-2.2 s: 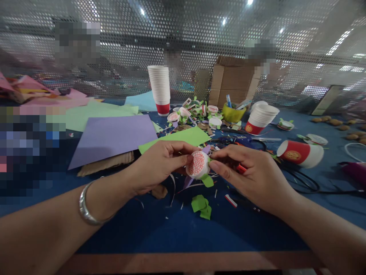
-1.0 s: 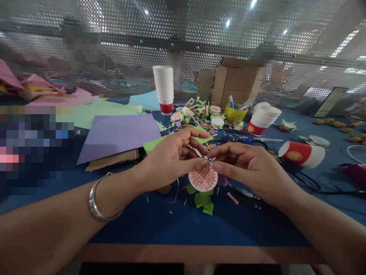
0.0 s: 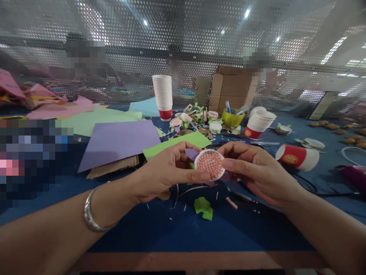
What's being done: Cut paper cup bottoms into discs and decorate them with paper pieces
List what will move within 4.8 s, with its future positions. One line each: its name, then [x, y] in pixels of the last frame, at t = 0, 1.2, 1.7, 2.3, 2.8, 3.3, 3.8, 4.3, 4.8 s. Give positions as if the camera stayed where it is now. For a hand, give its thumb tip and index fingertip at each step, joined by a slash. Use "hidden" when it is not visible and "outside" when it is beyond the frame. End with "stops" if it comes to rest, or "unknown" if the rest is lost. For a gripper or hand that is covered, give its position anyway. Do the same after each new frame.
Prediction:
red-patterned paper cup disc: [209, 165] [190, 139] [187, 146] [191, 157] [183, 153] [183, 156] stops
blue hot glue gun: [242, 141] [244, 143] [267, 112] [260, 117] [248, 134] [246, 140] stops
left hand: [215, 176]/[207, 156] [192, 138]/[186, 141] [188, 140]/[183, 141] [193, 157]/[189, 145] [183, 151]/[185, 133] [184, 154]/[188, 134] stops
right hand: [218, 161]/[215, 160] [244, 149]/[248, 152] [273, 122]/[272, 129] [264, 134]/[262, 141] [244, 156]/[254, 164] [239, 163]/[241, 166] [238, 162]/[227, 159] [238, 162]/[223, 154] [237, 162]/[225, 155]

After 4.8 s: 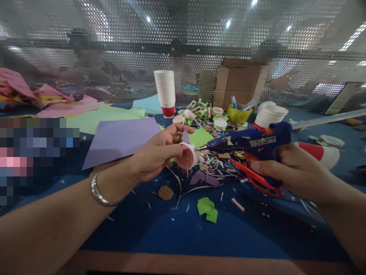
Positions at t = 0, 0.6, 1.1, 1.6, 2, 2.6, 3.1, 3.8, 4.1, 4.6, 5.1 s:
red-patterned paper cup disc: [186, 156] [185, 146] [185, 143] [185, 143] [184, 143] [184, 143] [185, 151] stops
blue hot glue gun: [255, 140] [259, 134] [258, 139] [257, 139] [256, 139] [259, 131] [257, 135] [258, 144] [258, 149] stops
small green paper piece: [205, 203] [205, 203] [205, 203] [205, 203] [205, 203] [205, 203] [205, 203] [205, 203] [205, 203] [206, 205] [202, 192]
left hand: [189, 153]/[193, 133] [186, 143]/[186, 124] [183, 144]/[184, 125] [184, 144]/[184, 125] [185, 145]/[184, 125] [184, 143]/[185, 126] [186, 143]/[193, 129] [183, 147]/[187, 135] stops
right hand: [245, 161]/[231, 153] [248, 160]/[251, 165] [245, 162]/[237, 162] [246, 161]/[240, 166] [247, 162]/[234, 160] [248, 152]/[255, 159] [247, 141]/[265, 154] [235, 158]/[237, 157] [211, 212]/[204, 202] [211, 201]/[209, 205] [212, 192]/[207, 196]

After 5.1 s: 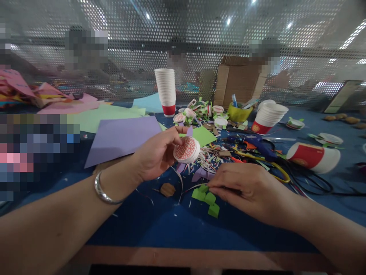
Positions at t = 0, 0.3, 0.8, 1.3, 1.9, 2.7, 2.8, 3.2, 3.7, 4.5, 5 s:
red-patterned paper cup disc: [186, 150] [188, 149] [192, 152] [199, 154] [202, 156] [201, 158] [202, 159] [204, 159] [202, 160] [202, 164] [202, 167]
small green paper piece: [204, 189] [206, 182] [207, 175] [220, 159] [219, 157] [219, 159] [220, 158] [221, 162] [219, 172] [218, 176] [218, 179]
left hand: [184, 145]/[189, 132] [188, 147]/[189, 131] [188, 147]/[192, 133] [196, 153]/[201, 142] [200, 156]/[203, 146] [201, 158]/[201, 144] [201, 159]/[201, 144] [204, 161]/[200, 143] [203, 161]/[201, 144] [205, 164]/[201, 142] [204, 168]/[204, 143]
right hand: [213, 188]/[209, 193] [216, 182]/[212, 186] [218, 178]/[214, 179] [229, 166]/[226, 165] [230, 167]/[223, 166] [226, 163]/[222, 161] [224, 161]/[222, 159] [221, 162]/[224, 159] [219, 169]/[224, 166] [215, 178]/[223, 169] [215, 183]/[224, 171]

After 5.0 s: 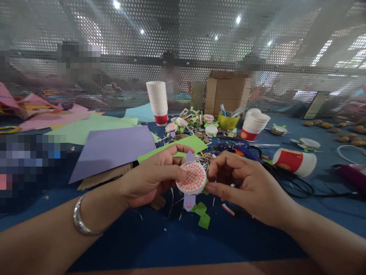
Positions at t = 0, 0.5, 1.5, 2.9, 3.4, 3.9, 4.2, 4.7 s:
red-patterned paper cup disc: [191, 178] [184, 160] [178, 160] [189, 182] [192, 181] [194, 178] stops
small green paper piece: [205, 190] [196, 170] [182, 176] hidden hidden [205, 192] stops
small green paper piece: [201, 209] [201, 209] [200, 213] [203, 177] [205, 174] [207, 172] [207, 171] [211, 170]
left hand: [192, 179]/[193, 153] [185, 161]/[183, 141] [180, 158]/[182, 141] [190, 182]/[195, 155] [195, 178]/[195, 153] [195, 174]/[193, 152] stops
right hand: [203, 194]/[212, 181] [206, 186]/[206, 189] [204, 211]/[203, 210] [201, 188]/[208, 182] [205, 183]/[210, 178] [207, 173]/[211, 171] [207, 173]/[209, 168] [206, 173]/[206, 165]

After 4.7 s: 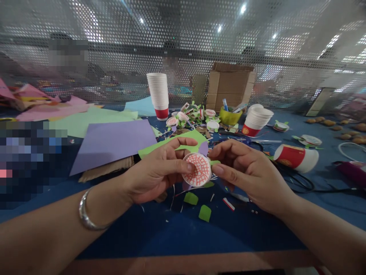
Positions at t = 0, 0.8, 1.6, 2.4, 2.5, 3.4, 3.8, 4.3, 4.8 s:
red-patterned paper cup disc: [197, 170] [199, 172] [197, 163] [188, 150] [191, 153] [185, 153] [189, 156] [190, 156] [191, 165]
small green paper piece: [214, 163] hidden [181, 151] hidden hidden hidden hidden hidden [180, 152]
left hand: [198, 168]/[195, 144] [200, 169]/[196, 142] [201, 159]/[193, 144] [195, 152]/[194, 149] [197, 154]/[192, 149] [195, 152]/[191, 151] [198, 156]/[192, 151] [201, 157]/[194, 150] [206, 170]/[188, 164]
right hand: [209, 166]/[209, 159] [211, 162]/[207, 159] [206, 170]/[208, 161] [206, 164]/[208, 157] [206, 163]/[207, 161] [205, 163]/[210, 170] [204, 164]/[208, 169] [201, 167]/[204, 167] [209, 167]/[205, 154]

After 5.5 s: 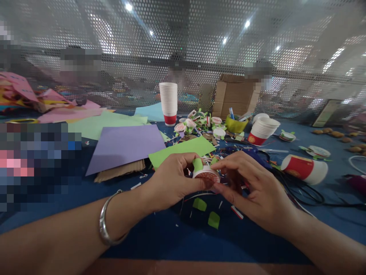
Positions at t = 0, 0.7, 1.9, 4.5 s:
red-patterned paper cup disc: [206, 176] [207, 175] [210, 117] [203, 128]
left hand: [219, 181]/[202, 178] [215, 176]/[198, 167] [210, 186]/[209, 167] [198, 167]/[200, 168]
right hand: [218, 183]/[211, 172] [221, 176]/[218, 169] [204, 109]/[204, 114] unknown

